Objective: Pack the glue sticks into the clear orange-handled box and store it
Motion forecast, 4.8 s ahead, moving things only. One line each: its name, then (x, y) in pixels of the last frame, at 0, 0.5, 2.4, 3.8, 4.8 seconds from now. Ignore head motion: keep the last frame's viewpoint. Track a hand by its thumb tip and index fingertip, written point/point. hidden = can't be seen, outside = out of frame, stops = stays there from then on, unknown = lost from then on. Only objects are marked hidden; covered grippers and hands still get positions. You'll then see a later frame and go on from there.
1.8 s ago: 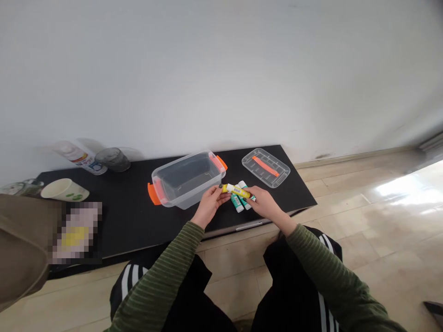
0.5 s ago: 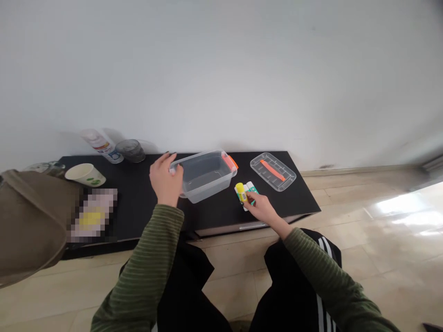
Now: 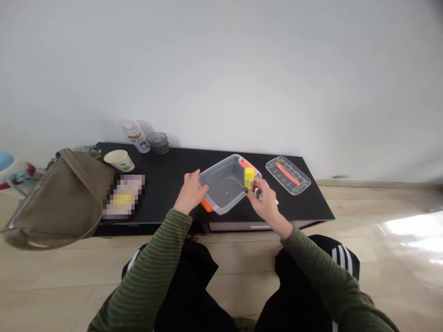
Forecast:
yellow glue stick: (249, 180) (219, 204) hidden (270, 185) (270, 185)
green and white glue stick: (267, 192) (267, 192) (267, 192) (268, 183) (226, 194)
yellow glue cap: (250, 172) hidden hidden (239, 182) (239, 182)
left hand: (206, 186)/(200, 170) (203, 192)/(201, 179) (204, 191)/(203, 178) stops
right hand: (247, 189)/(247, 181) (214, 199)/(215, 191) unknown

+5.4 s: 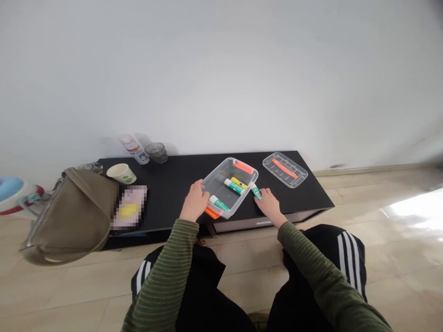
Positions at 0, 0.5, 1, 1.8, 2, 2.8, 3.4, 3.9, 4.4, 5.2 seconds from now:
clear plastic box with orange latches: (228, 187) (233, 186) (246, 186) (249, 183) (249, 183) (256, 184) stops
clear lid with orange handle: (285, 170) (285, 170) (285, 170) (285, 169) (286, 161) (264, 176) (258, 178) stops
green and white glue stick: (256, 192) (252, 173) (240, 187) (252, 183) stops
left hand: (205, 192)/(204, 181) (212, 188)/(212, 175) (223, 182)/(229, 170) (225, 172)/(223, 171) (221, 173)/(221, 178) (232, 167)/(233, 174) (233, 175)/(232, 175) (237, 178)/(234, 186) (235, 180)/(229, 184) (231, 183)/(225, 187)
right hand: (256, 198)/(259, 194) (256, 183)/(255, 174) (234, 189)/(236, 183) (292, 191)/(290, 188) (295, 177)/(292, 177) (287, 160)/(288, 157) (274, 158)/(272, 167) (276, 172)/(275, 176) (278, 175)/(276, 175) (287, 208)/(286, 212)

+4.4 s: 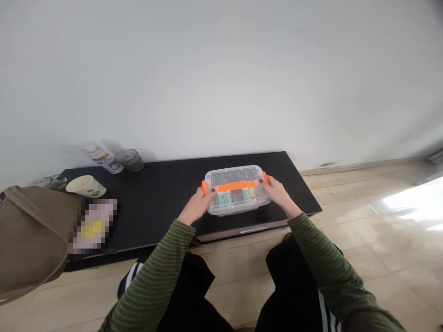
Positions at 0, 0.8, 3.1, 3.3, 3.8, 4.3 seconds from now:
clear plastic box with orange latches: (236, 194) (233, 197) (232, 258) stops
clear lid with orange handle: (236, 188) (233, 192) (232, 256) stops
pale drawer with silver handle: (253, 230) (253, 230) (261, 271) (261, 251) (255, 236) (255, 236)
left hand: (214, 189)/(209, 193) (208, 194)/(205, 196) (203, 249)/(207, 253) (210, 255)/(213, 261) (234, 270)/(235, 264) (213, 263)/(215, 221)
right hand: (262, 182)/(260, 180) (273, 216)/(271, 221) (257, 260)/(257, 265) (254, 245)/(257, 247) (243, 253)/(242, 252) (287, 256)/(278, 213)

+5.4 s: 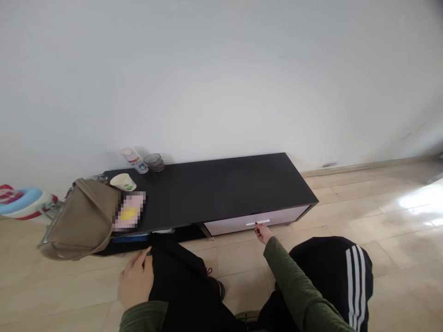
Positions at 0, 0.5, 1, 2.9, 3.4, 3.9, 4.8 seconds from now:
clear plastic box with orange latches: (236, 227) (236, 227) (238, 258) (238, 185) (237, 186) (231, 183) (219, 179)
clear lid with orange handle: (235, 223) (235, 223) (238, 254) (238, 181) (238, 184) (272, 164) (270, 171)
pale drawer with silver handle: (258, 222) (260, 251) (256, 223) stops
right hand: (255, 222)/(255, 225) (256, 240)/(257, 245) (258, 231)/(258, 229) (263, 178)/(261, 182) (257, 175)/(254, 171) (293, 160)/(299, 154) (267, 177)/(260, 174)

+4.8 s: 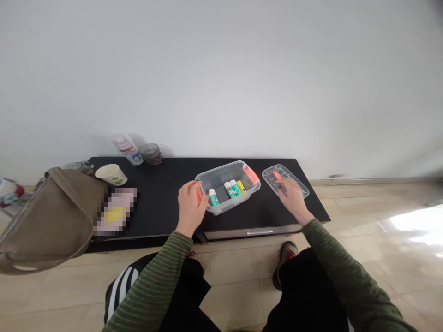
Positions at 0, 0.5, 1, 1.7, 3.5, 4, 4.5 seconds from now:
clear plastic box with orange latches: (228, 186) (227, 183) (225, 183) (219, 179) stops
yellow glue stick: (241, 186) (241, 186) (241, 186) (241, 186) (231, 188) (211, 184) (246, 195)
green and white glue stick: (213, 197) (213, 197) (213, 197) (213, 197) (213, 197) (210, 189) (250, 204)
green and white glue stick: (235, 188) (229, 185) (223, 182) (252, 208) (267, 188) stops
green and white glue stick: (230, 190) (226, 189) (223, 187) (251, 215) (264, 193) stops
yellow glue cap: (239, 183) (239, 183) (239, 183) (239, 183) hidden (208, 183) (242, 194)
left hand: (207, 193)/(204, 184) (229, 206)/(225, 206) (229, 202)/(226, 204) (247, 207)/(245, 204) (240, 215)/(241, 200) (239, 214)/(238, 202) (244, 193)/(245, 193)

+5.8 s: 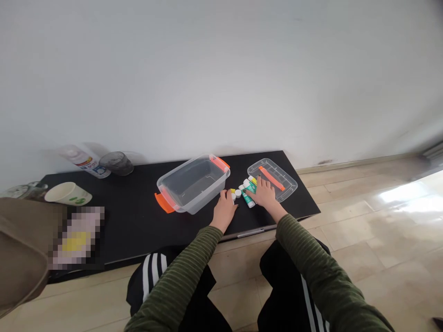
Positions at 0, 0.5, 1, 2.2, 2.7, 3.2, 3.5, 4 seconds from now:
green and white glue stick: (247, 197) (242, 199) (242, 199) (242, 199) (238, 197) (240, 201) (240, 202) (238, 208)
white glue cap: (238, 193) (238, 193) (238, 193) (238, 193) (230, 194) (227, 192) (228, 194) (229, 198)
left hand: (235, 206)/(233, 192) (234, 206)/(231, 189) (225, 207)/(222, 191) (230, 193)/(229, 206) (231, 206)/(230, 200) (225, 190)/(225, 191) (226, 192)/(224, 190) (230, 198)/(228, 196)
right hand: (246, 190)/(258, 177) (248, 190)/(251, 181) (256, 192)/(250, 187) (251, 189)/(254, 203) (239, 206)/(244, 203) (243, 211)/(245, 209) (245, 210)/(244, 204) (242, 217)/(241, 212)

